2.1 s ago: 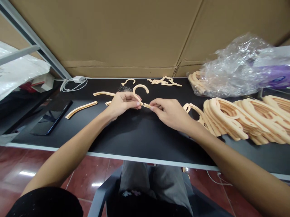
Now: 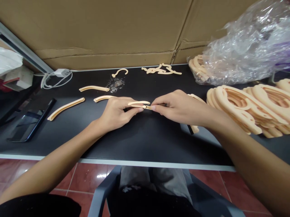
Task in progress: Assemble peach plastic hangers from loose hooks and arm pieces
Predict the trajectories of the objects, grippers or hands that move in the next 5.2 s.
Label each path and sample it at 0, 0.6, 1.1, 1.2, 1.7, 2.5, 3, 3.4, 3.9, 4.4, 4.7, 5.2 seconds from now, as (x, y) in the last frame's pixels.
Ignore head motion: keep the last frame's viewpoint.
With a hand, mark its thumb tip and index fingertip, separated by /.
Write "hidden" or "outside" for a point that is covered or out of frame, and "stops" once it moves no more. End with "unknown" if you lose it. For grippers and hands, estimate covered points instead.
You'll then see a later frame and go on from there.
peach plastic hanger hook: (138, 104) (139, 113) (145, 110) (141, 110) (144, 103) (146, 105) (144, 93) (145, 99) stops
peach curved hanger arm: (149, 108) (150, 112) (155, 111) (151, 111) (150, 110) (150, 110) (150, 110) (150, 109) (150, 110) (149, 112) stops
left hand: (143, 109)/(145, 110) (140, 113)/(147, 115) (142, 113)/(145, 114) (142, 112)/(145, 113) (142, 110)/(145, 112) (143, 109)/(144, 116) (143, 106)/(144, 112) (143, 108)/(145, 113) (141, 109)/(142, 116) (140, 111)/(140, 119) (141, 111)/(140, 119) (142, 112)/(143, 119)
right hand: (155, 107)/(153, 114) (155, 110)/(155, 118) (156, 110)/(154, 118) (157, 110)/(155, 117) (154, 109)/(159, 117) (156, 109)/(169, 117) (154, 109)/(166, 117) (153, 109)/(166, 117) (153, 109)/(167, 118) (154, 109)/(163, 119) (155, 109)/(162, 119) (154, 109)/(161, 118)

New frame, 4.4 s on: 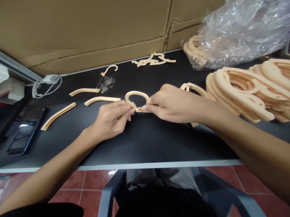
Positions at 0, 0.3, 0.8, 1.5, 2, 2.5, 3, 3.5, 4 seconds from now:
peach plastic hanger hook: (135, 98) (135, 99) (135, 98) (135, 103) (113, 71) (113, 66) (62, 67) (67, 59) (87, 56)
peach curved hanger arm: (142, 110) (143, 111) (143, 111) (141, 108) (141, 97) (141, 92) (119, 75) (104, 105) hidden
peach curved hanger arm: (102, 99) (102, 99) (102, 99) (102, 99) (102, 99) (122, 109) (115, 112) (128, 112) (130, 114)
left hand: (131, 110)/(132, 119) (131, 111)/(132, 119) (133, 111)/(135, 118) (137, 110)/(137, 116) (106, 88)/(113, 86) (126, 102)/(130, 98) (94, 75)/(95, 77) (72, 68)/(89, 89) (94, 88)/(106, 79)
right hand: (147, 106)/(158, 116) (147, 106)/(157, 115) (147, 106)/(156, 114) (145, 105)/(154, 114) (143, 99)/(140, 103) (144, 95)/(136, 94) (137, 101)/(130, 90) (131, 114)/(135, 113) (132, 114)/(127, 110)

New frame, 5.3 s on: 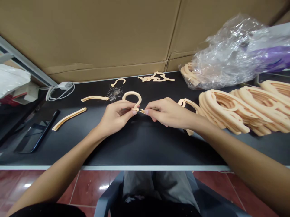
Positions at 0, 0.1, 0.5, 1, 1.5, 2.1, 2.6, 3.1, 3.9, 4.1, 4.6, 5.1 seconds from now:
peach plastic hanger hook: (134, 98) (139, 100) (136, 99) (139, 104) (141, 107) (141, 110) (143, 108) (144, 113) (124, 82) (127, 84) (128, 99) (127, 98)
peach curved hanger arm: hidden hidden hidden hidden hidden hidden hidden hidden (111, 101) (105, 107) (93, 121) (107, 117)
peach curved hanger arm: (145, 112) (146, 113) (148, 115) (152, 120) (155, 123) (151, 125) (151, 129) (155, 131) (144, 107) (141, 109) (141, 113) (144, 113)
left hand: (138, 111)/(139, 108) (139, 113)/(139, 110) (139, 113)/(138, 111) (140, 116)/(140, 114) (141, 120)/(142, 118) (143, 125)/(143, 123) (143, 125)/(143, 123) (142, 128)/(144, 124) (129, 101)/(128, 98) (130, 102)/(128, 99) (125, 106)/(126, 104) (161, 163)/(170, 141)
right hand: (145, 112)/(150, 120) (145, 112)/(152, 121) (145, 115)/(155, 123) (146, 117)/(157, 126) (148, 119)/(158, 127) (147, 122)/(159, 130) (144, 126)/(157, 134) (145, 126)/(159, 136) (147, 111)/(143, 111) (146, 111)/(144, 113) (143, 114)/(142, 114) (164, 88)/(159, 89)

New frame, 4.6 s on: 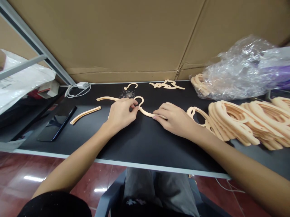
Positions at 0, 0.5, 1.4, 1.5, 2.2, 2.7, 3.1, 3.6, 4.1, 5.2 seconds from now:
peach plastic hanger hook: (140, 101) (139, 101) (139, 101) (139, 101) (139, 101) (139, 101) (139, 101) (129, 94) (123, 101) (127, 96)
peach curved hanger arm: (109, 118) (122, 115) (122, 115) (122, 115) (122, 115) (122, 115) (122, 115) (117, 112) (114, 112) (114, 114)
peach curved hanger arm: (151, 115) (155, 115) (155, 115) (155, 115) (155, 115) (155, 115) (159, 115) (156, 116) (154, 116) (156, 121)
small notched peach hanger tip: hidden hidden hidden hidden hidden (176, 109) (177, 110) (168, 102) (168, 118) (167, 122)
left hand: (137, 108)/(138, 105) (171, 163)/(179, 144) (170, 166)/(182, 146) (170, 165)/(181, 145) (169, 163)/(180, 146) (168, 152)/(175, 145) (161, 117)/(163, 109) (158, 116)/(160, 118) (155, 116)/(156, 119) (156, 119)/(156, 125)
right hand: (155, 117)/(152, 116) (176, 95)/(172, 95) (167, 85)/(164, 84) (162, 85)/(159, 83) (156, 80)/(153, 81) (171, 92)/(168, 92) (168, 96)/(161, 97) (166, 106)/(165, 100) (164, 115)/(165, 119) (164, 119)/(166, 124)

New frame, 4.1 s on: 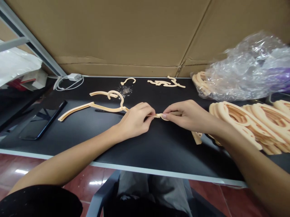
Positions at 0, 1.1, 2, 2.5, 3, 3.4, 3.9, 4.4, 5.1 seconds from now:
peach plastic hanger hook: (118, 98) (123, 93) (120, 94) (119, 102) stops
peach curved hanger arm: (107, 109) (108, 112) (105, 110) (104, 112) (102, 113) stops
peach curved hanger arm: (152, 115) (153, 120) (149, 113) (148, 111) (138, 114) stops
small notched peach hanger tip: (166, 118) (165, 122) (160, 113) (164, 110) (168, 109) stops
small notched peach hanger tip: (173, 80) (173, 80) (173, 80) (173, 80) (173, 80) (173, 80) (172, 81) (175, 72) (114, 124)
left hand: (153, 116)/(153, 118) (153, 119)/(154, 125) (152, 113)/(152, 114) (150, 111)/(150, 110) (108, 144)/(110, 125) (110, 144)/(111, 125) (110, 145)/(111, 125) (110, 143)/(111, 125) (107, 132)/(115, 128)
right hand: (162, 115)/(163, 119) (162, 119)/(164, 123) (158, 113)/(158, 116) (157, 113)/(156, 108) (151, 154)/(148, 131) (153, 159)/(149, 132) (174, 89)/(174, 88) (179, 82)/(179, 83) (119, 138)/(119, 140)

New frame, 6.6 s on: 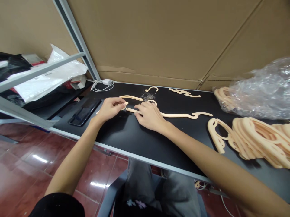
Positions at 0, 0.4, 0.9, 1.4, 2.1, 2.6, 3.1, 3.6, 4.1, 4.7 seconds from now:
peach plastic hanger hook: (153, 102) (153, 95) (158, 98) (159, 98) (159, 98) (160, 98) (161, 98) (161, 98) (157, 97) (155, 108)
peach curved hanger arm: (134, 111) (132, 114) (131, 116) (130, 117) (130, 118) (131, 118) (152, 111) (151, 111) (151, 111) (128, 120)
peach curved hanger arm: (174, 115) (170, 112) (164, 106) (165, 106) (166, 107) (167, 108) (170, 110) (170, 109) (171, 111) (173, 118)
small notched peach hanger tip: (201, 114) (198, 113) (185, 97) (186, 97) (189, 98) (190, 100) (195, 103) (194, 101) (197, 103) (199, 111)
small notched peach hanger tip: (124, 105) (121, 115) (123, 118) (124, 118) (125, 119) (125, 119) (128, 118) (127, 119) (125, 117) (115, 120)
left hand: (126, 106)/(126, 107) (120, 116)/(121, 116) (122, 118)/(124, 120) (122, 117)/(122, 120) (122, 118)/(120, 123) (120, 120)/(118, 124) (121, 122)/(121, 123) (124, 119)/(120, 125) (124, 118)/(122, 123) (116, 126)/(117, 119)
right hand: (136, 112)/(135, 110) (131, 113)/(130, 114) (130, 117)/(130, 119) (131, 117)/(130, 119) (132, 117)/(130, 120) (132, 117)/(131, 121) (134, 117)/(131, 120) (134, 118)/(131, 121) (131, 116)/(130, 121) (128, 118)/(129, 121)

